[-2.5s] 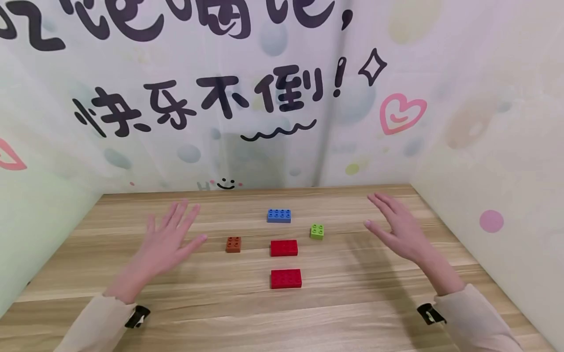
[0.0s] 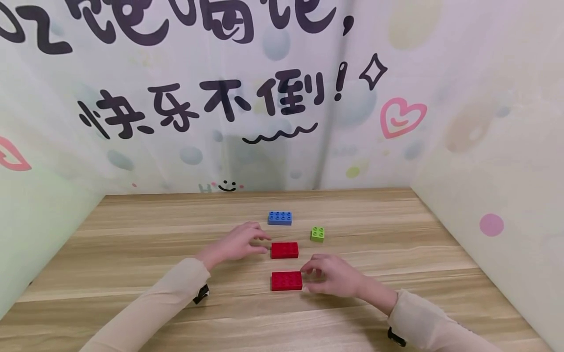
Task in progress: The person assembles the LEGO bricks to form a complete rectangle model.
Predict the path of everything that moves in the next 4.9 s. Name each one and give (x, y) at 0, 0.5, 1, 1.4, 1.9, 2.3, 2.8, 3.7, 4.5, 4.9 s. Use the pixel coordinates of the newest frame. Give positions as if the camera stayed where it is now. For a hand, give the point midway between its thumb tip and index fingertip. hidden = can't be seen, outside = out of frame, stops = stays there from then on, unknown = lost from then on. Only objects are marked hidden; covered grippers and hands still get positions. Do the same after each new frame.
red LEGO brick: (285, 250) (285, 250) (284, 250) (283, 250) (280, 252) (275, 257) (272, 266) (276, 271) stops
red LEGO brick: (286, 281) (286, 281) (286, 281) (287, 282) (295, 280) (302, 278) (312, 273) (308, 269) stops
left hand: (269, 246) (274, 248) (275, 249) (274, 249) (271, 251) (266, 257) (261, 265) (265, 271) stops
right hand: (302, 280) (300, 279) (299, 280) (300, 280) (307, 279) (314, 277) (324, 272) (319, 268) stops

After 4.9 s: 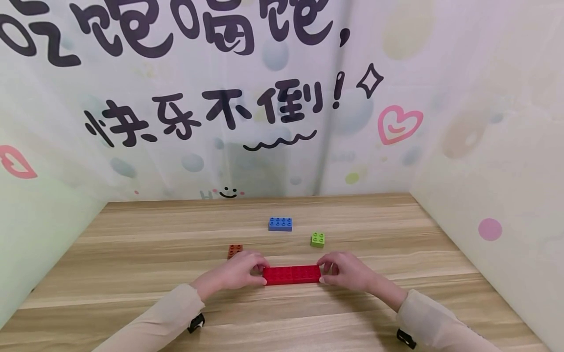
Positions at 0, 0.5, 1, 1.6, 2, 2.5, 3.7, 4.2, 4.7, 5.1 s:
left hand: (268, 275) (265, 272) (254, 258) (241, 248) (238, 241) (238, 235) (263, 223) (267, 223) stops
right hand: (318, 273) (320, 269) (325, 256) (336, 244) (340, 235) (337, 225) (307, 218) (296, 220) (291, 221) (290, 223)

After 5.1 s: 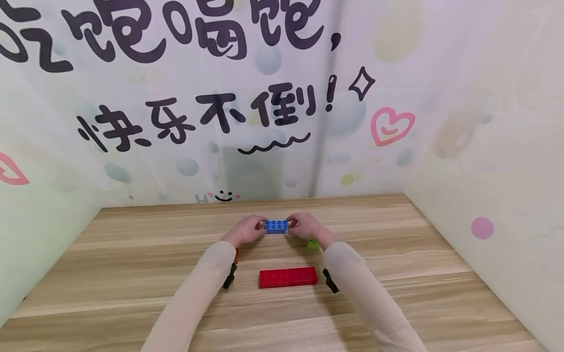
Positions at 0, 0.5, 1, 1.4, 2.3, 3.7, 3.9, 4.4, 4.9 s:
blue LEGO brick: (276, 227) (275, 230) (277, 231) (278, 232) (281, 235) (285, 255) (286, 259) (288, 267) (287, 272)
left hand: (266, 226) (266, 229) (267, 232) (268, 234) (271, 237) (274, 257) (274, 261) (276, 270) (276, 274)
right hand: (286, 225) (285, 228) (286, 229) (289, 231) (293, 234) (297, 254) (298, 257) (300, 264) (299, 269)

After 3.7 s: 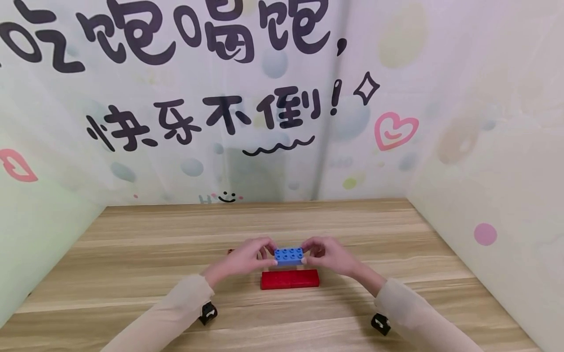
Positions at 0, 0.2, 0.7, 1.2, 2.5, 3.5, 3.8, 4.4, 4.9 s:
blue LEGO brick: (288, 256) (289, 260) (291, 268) (291, 273) stops
left hand: (277, 258) (277, 262) (280, 271) (279, 275) stops
right hand: (300, 255) (301, 259) (303, 266) (302, 271) (297, 273) stops

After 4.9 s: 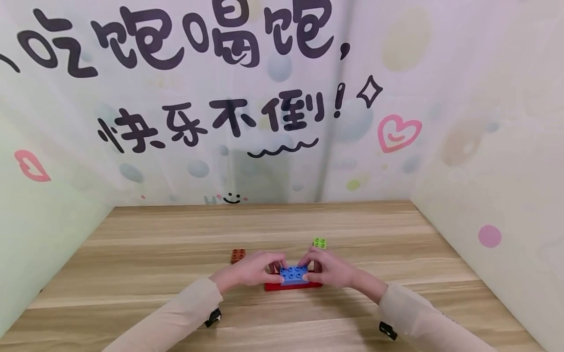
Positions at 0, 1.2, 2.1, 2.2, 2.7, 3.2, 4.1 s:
right hand: (299, 272) (321, 237) (323, 239) (323, 240) (320, 244) stops

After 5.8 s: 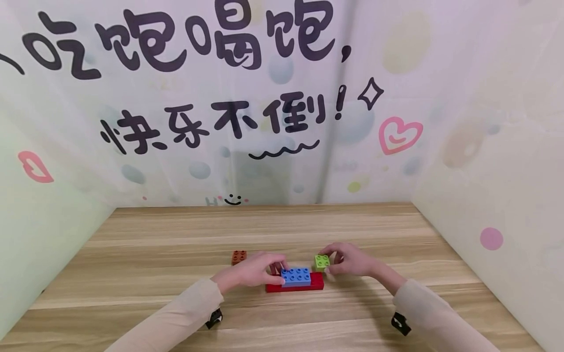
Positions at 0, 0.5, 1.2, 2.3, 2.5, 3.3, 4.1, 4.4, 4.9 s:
small lime green LEGO brick: (322, 262) (320, 271) (317, 275) stops
right hand: (321, 263) (318, 270) (315, 275) (313, 274) (313, 274) (310, 274) stops

